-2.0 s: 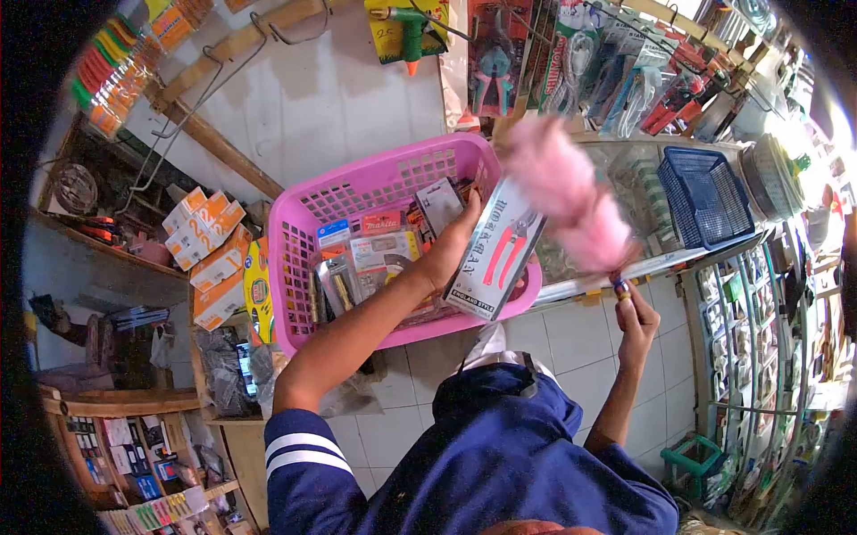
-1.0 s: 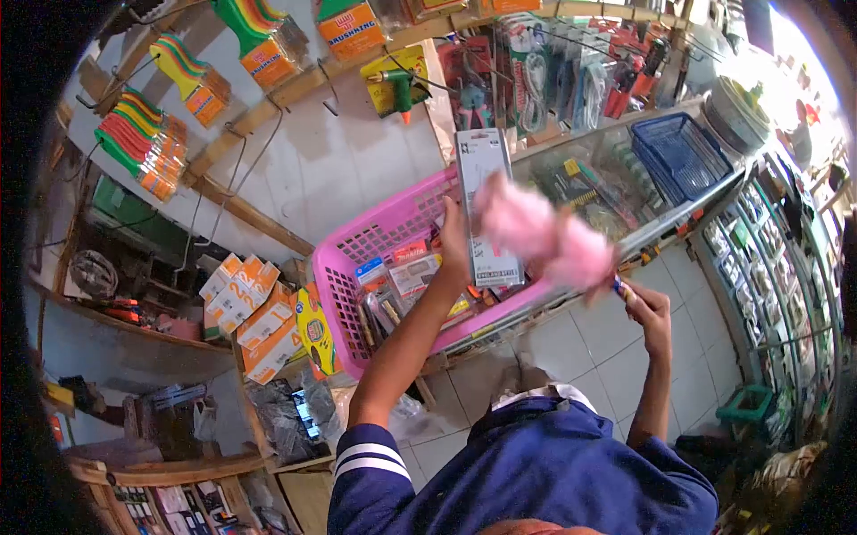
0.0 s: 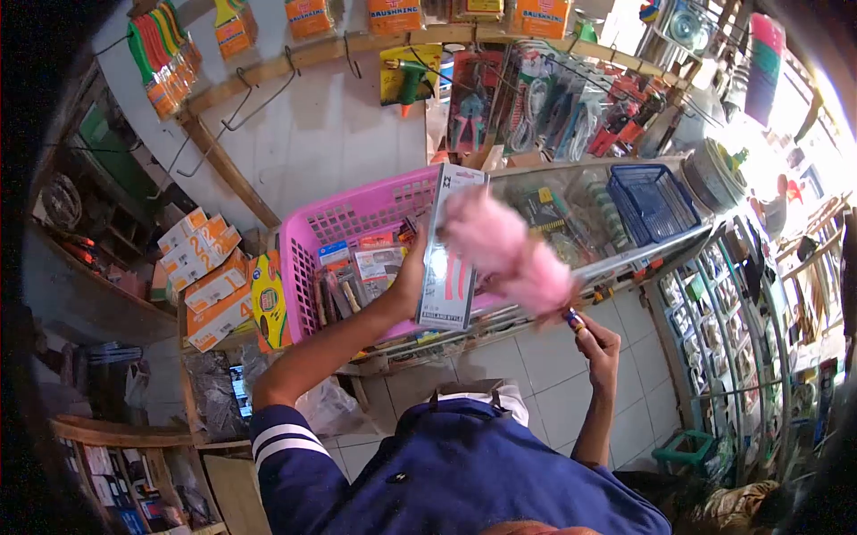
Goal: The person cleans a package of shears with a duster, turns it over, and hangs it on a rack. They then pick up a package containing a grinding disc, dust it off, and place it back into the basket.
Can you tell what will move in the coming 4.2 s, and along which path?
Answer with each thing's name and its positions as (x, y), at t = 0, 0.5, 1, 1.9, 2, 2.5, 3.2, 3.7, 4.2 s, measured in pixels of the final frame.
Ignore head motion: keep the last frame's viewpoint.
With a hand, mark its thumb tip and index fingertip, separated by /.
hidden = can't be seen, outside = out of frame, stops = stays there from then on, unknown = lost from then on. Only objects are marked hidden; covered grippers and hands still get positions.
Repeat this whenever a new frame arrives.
pink feather duster: (516, 257) (532, 221) (526, 222) (504, 285) (504, 293) (514, 265) (515, 223) (497, 258) (501, 289)
package of red-handled shears: (451, 250) (465, 265) (460, 257) (451, 237) (453, 241) (449, 252) (453, 256) (456, 259) (453, 238)
right hand: (581, 334)/(575, 318) (582, 307)/(576, 293) (577, 303)/(570, 291) (581, 339)/(575, 327) (581, 340)/(576, 328) (587, 328)/(584, 314) (592, 296)/(594, 279) (584, 319)/(584, 303) (584, 347)/(581, 332)

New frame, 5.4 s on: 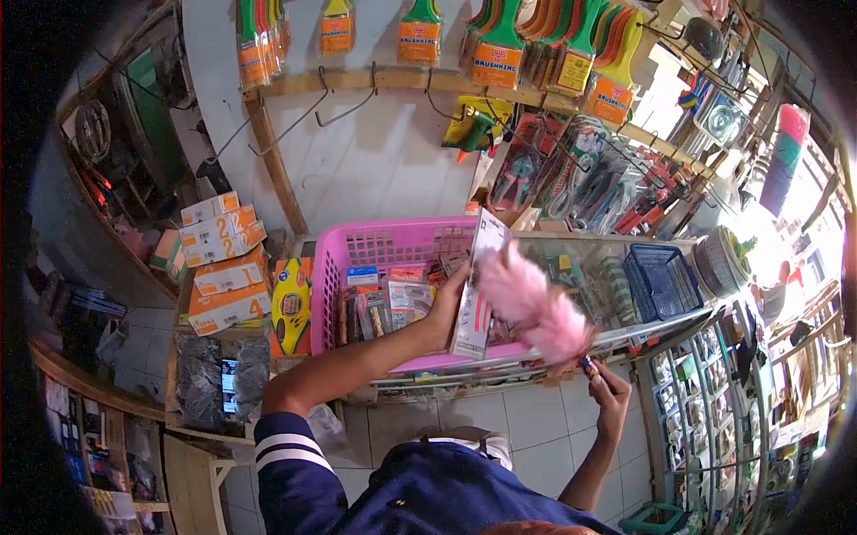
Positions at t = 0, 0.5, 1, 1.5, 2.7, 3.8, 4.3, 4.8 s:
pink feather duster: (538, 308) (572, 276) (562, 267) stops
package of red-handled shears: (477, 285) (464, 281) (451, 257) (480, 228) (481, 223) (428, 149) (422, 137) (424, 139)
left hand: (470, 263)/(498, 278) (454, 245)/(474, 251) (456, 240)/(439, 229) (486, 210)/(457, 202) (470, 195)/(451, 185) (430, 148)/(409, 146) (419, 149)/(391, 143) (402, 245)/(394, 231)
right hand: (599, 375)/(596, 362) (578, 320)/(584, 312) (550, 317)/(565, 292) (498, 273)/(487, 275) (494, 252)/(488, 263) (502, 318)/(497, 298) (502, 317)/(499, 306) (504, 310)/(502, 301)

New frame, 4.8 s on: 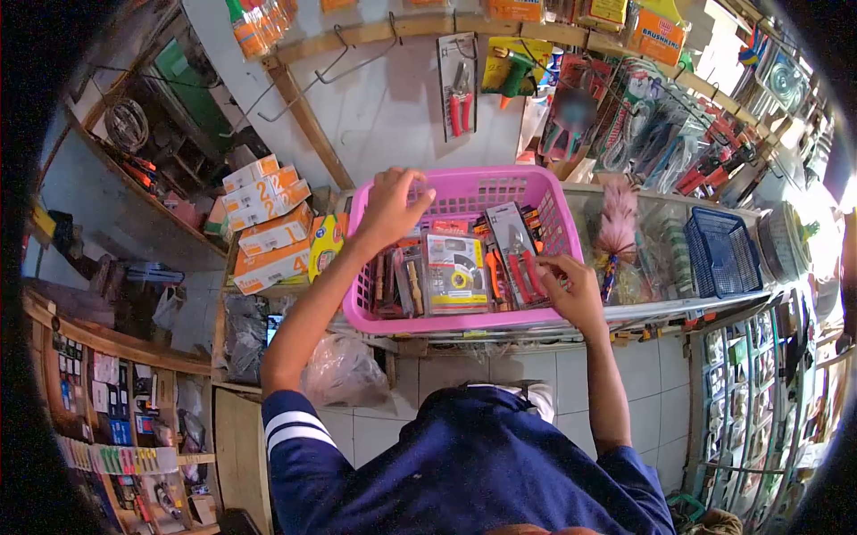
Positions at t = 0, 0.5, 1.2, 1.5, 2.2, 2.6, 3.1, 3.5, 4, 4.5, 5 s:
pink feather duster: (617, 227) (617, 227) (617, 227) (617, 227) (617, 227) (610, 221) (617, 276) (514, 211) (498, 236) (499, 232) (485, 225)
package of red-handled shears: (517, 254) (518, 255) (523, 243) (494, 240) (419, 255) (428, 253) (430, 246) (440, 257) (419, 256) (423, 249) (440, 253)
left hand: (435, 198)/(427, 183) (512, 230)/(490, 206) (514, 194)/(502, 177) (460, 179)/(454, 175) (376, 254)/(449, 236) (393, 245)/(453, 236) (399, 247)/(454, 238) (411, 248)/(468, 251) (399, 245)/(450, 239) (391, 248)/(444, 235) (403, 250)/(454, 240)
right hand: (544, 271)/(543, 261) (555, 268)/(555, 263) (553, 267)/(555, 258) (535, 293)/(534, 285) (611, 260)/(622, 241) (606, 275)/(619, 265) (639, 375)/(633, 363) (606, 297)/(605, 269) (615, 255)/(611, 229) (611, 219)/(602, 196) (589, 212)/(576, 194)

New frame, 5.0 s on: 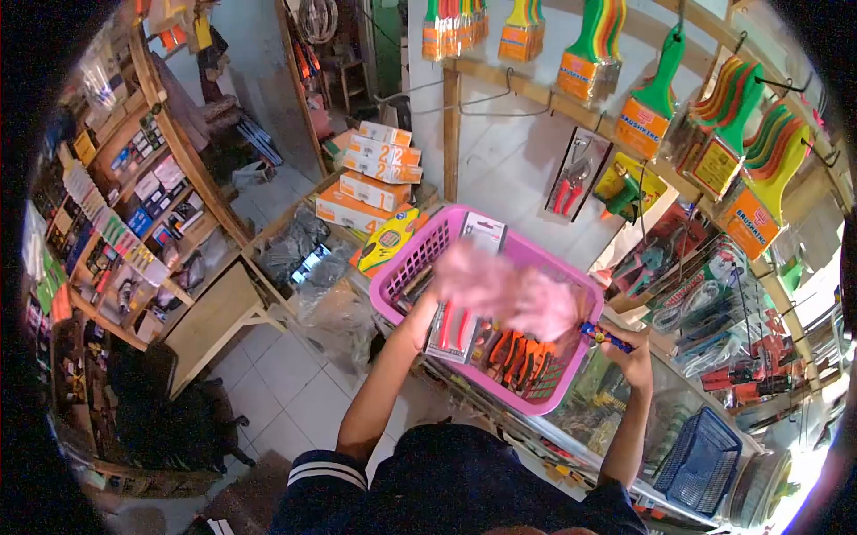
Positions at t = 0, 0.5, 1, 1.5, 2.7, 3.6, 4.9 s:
pink feather duster: (516, 297) (526, 275) (554, 270) (551, 284) (536, 291) (537, 303) (572, 289)
package of red-handled shears: (463, 290) (477, 295) (499, 307) (501, 302) (494, 304) (464, 290) (505, 261)
left hand: (442, 269)/(484, 291) (446, 278)/(495, 289) (474, 286)/(516, 298) (475, 287)/(513, 299) (470, 287)/(513, 298) (443, 267)/(488, 294) (503, 230)/(528, 263)
right hand: (601, 344)/(602, 323) (618, 313)/(615, 293) (636, 314)/(633, 294) (636, 313)/(633, 292) (631, 320)/(625, 298) (604, 356)/(609, 344) (617, 370)/(626, 356)

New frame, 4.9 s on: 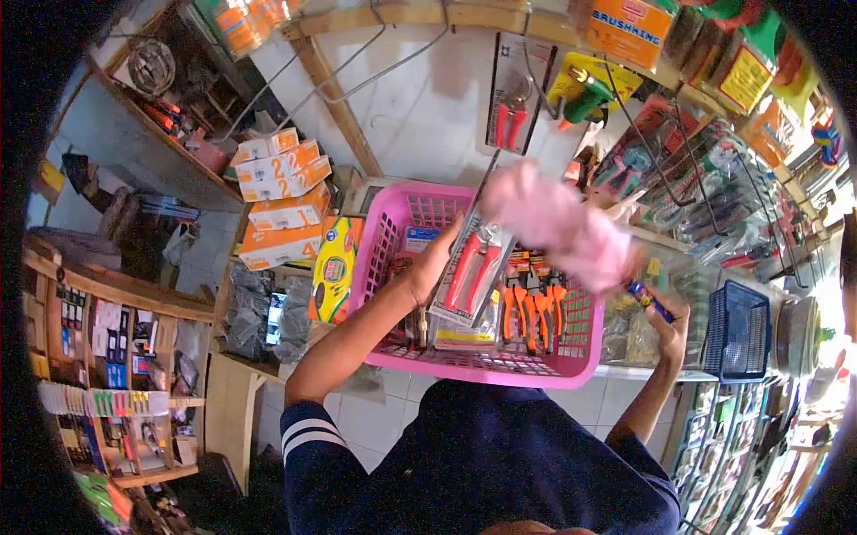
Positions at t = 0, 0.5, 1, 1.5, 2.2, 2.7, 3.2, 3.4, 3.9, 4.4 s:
pink feather duster: (562, 230) (568, 243) (561, 253) (588, 250) (542, 295) (525, 324) (492, 328) (532, 329) (523, 313) (521, 337)
package of red-handled shears: (479, 247) (500, 272) (501, 273) (499, 259) (496, 245) (485, 241) (479, 242) (478, 233) (483, 229) (492, 237)
left hand: (460, 212)/(506, 235) (483, 231)/(524, 265) (485, 229)/(532, 265) (481, 226)/(524, 254) (471, 219)/(507, 236) (460, 214)/(507, 237) (447, 214)/(502, 235) (447, 210)/(501, 231) (458, 217)/(503, 233) (459, 229)/(492, 236)
right hand: (648, 311)/(649, 287) (640, 329)/(642, 307) (636, 333)/(638, 313) (643, 347)/(644, 327) (632, 365)/(632, 340) (627, 370)/(626, 346) (600, 368)/(600, 346) (626, 366)/(623, 346) (630, 358)/(632, 335) (634, 366)/(634, 338)

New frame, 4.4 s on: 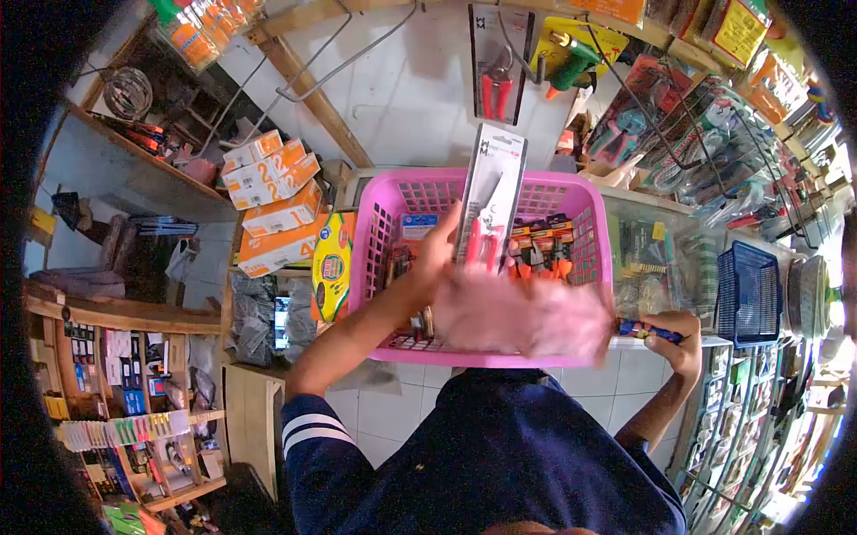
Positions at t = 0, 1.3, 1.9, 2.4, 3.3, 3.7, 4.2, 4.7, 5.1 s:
pink feather duster: (529, 317) (573, 237) (568, 248) (553, 257) (516, 312) (527, 312) (543, 245) (581, 218) (577, 243)
package of red-handled shears: (487, 217) (491, 231) (500, 245) (495, 238) (479, 223) (473, 220) (505, 248) stops
left hand: (453, 212)/(488, 215) (462, 205)/(512, 221) (470, 210)/(517, 233) (464, 209)/(500, 220) (445, 202)/(506, 222) (441, 200)/(502, 217) (476, 218)/(515, 239) (480, 216)/(523, 242) (476, 219)/(506, 223)
right hand: (648, 339)/(646, 310) (653, 323)/(651, 303) (653, 328)/(651, 305) (644, 336)/(640, 315) (626, 348)/(622, 325) (631, 340)/(626, 322) (649, 299)/(643, 284) (664, 304)/(663, 283) (669, 321)/(669, 296)

